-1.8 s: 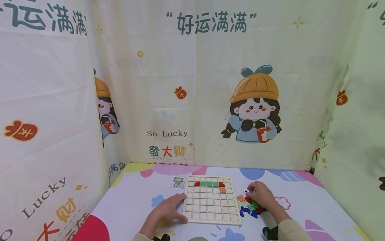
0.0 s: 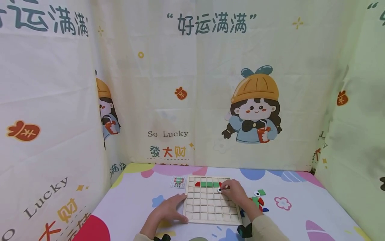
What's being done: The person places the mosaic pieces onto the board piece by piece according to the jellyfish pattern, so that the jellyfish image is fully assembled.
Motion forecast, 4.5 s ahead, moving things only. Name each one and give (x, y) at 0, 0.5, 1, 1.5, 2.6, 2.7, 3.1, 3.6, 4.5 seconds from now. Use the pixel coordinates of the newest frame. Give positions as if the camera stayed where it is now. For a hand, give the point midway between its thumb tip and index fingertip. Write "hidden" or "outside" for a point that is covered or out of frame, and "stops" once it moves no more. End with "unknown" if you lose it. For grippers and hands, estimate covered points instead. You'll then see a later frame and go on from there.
white eye tile: (256, 193) (256, 193) (256, 193) (256, 193) hidden hidden (248, 192) (248, 191) (235, 190)

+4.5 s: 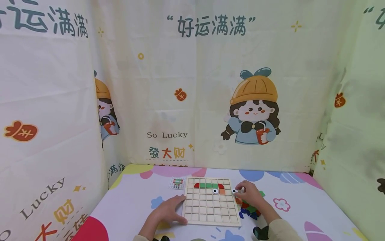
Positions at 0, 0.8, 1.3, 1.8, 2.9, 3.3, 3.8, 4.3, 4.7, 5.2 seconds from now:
white eye tile: (234, 191) (210, 191) (204, 190) hidden (202, 191) stops
orange square tile: (239, 201) (239, 201) (239, 201) (239, 201) (238, 201) (238, 201) (238, 198) (224, 193) (216, 192) (204, 192)
right hand: (235, 195) (210, 194) (205, 193) unknown

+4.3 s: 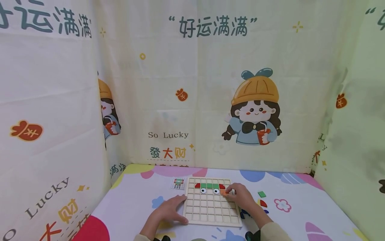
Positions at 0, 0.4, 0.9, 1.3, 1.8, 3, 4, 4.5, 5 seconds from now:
orange square tile: (225, 193) (217, 192) (205, 192) (202, 191) (197, 190) stops
red quarter-circle tile: (246, 205) (246, 205) (246, 205) (246, 205) (246, 205) hidden (241, 200) (228, 197) (224, 198)
right hand: (226, 197) (216, 196) (204, 195) (202, 195) (197, 194) (235, 199) (239, 205) (226, 200) (225, 200)

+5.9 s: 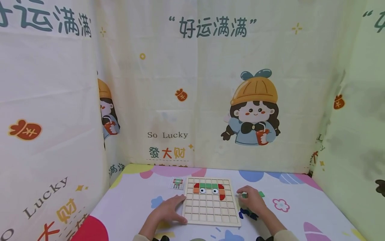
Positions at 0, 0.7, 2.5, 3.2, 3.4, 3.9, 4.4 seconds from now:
green square tile: hidden (242, 197) (216, 197) stops
green square tile: (261, 194) (261, 194) (261, 194) (260, 194) (260, 195) (259, 197) (242, 197)
right hand: (239, 198) (242, 200) (220, 200) (251, 196) (257, 197) (260, 199) (245, 199)

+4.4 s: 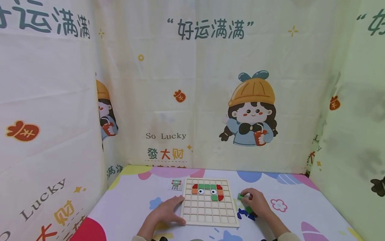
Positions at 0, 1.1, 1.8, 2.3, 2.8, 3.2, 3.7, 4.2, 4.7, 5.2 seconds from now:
green square tile: (241, 197) (213, 197) (207, 197) stops
green square tile: (253, 207) (253, 207) (253, 207) (253, 207) (252, 207) (251, 207) (251, 207) (236, 201) (221, 199) (215, 197)
right hand: (243, 199) (215, 201) (207, 201) (213, 199) (237, 203) (250, 209) (252, 210) (237, 205) (222, 203) (218, 201)

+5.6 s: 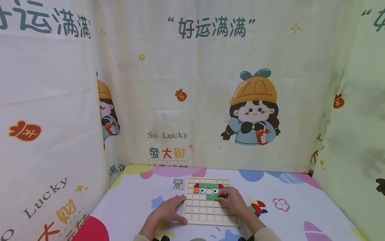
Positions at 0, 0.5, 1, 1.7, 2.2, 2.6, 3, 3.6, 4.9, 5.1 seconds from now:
green square tile: (216, 197) (205, 197) stops
red quarter-circle tile: (261, 204) (261, 204) (261, 204) (261, 203) (261, 202) (258, 200) (243, 196) (225, 196) (214, 195) (213, 195)
right hand: (218, 200) (206, 200) unknown

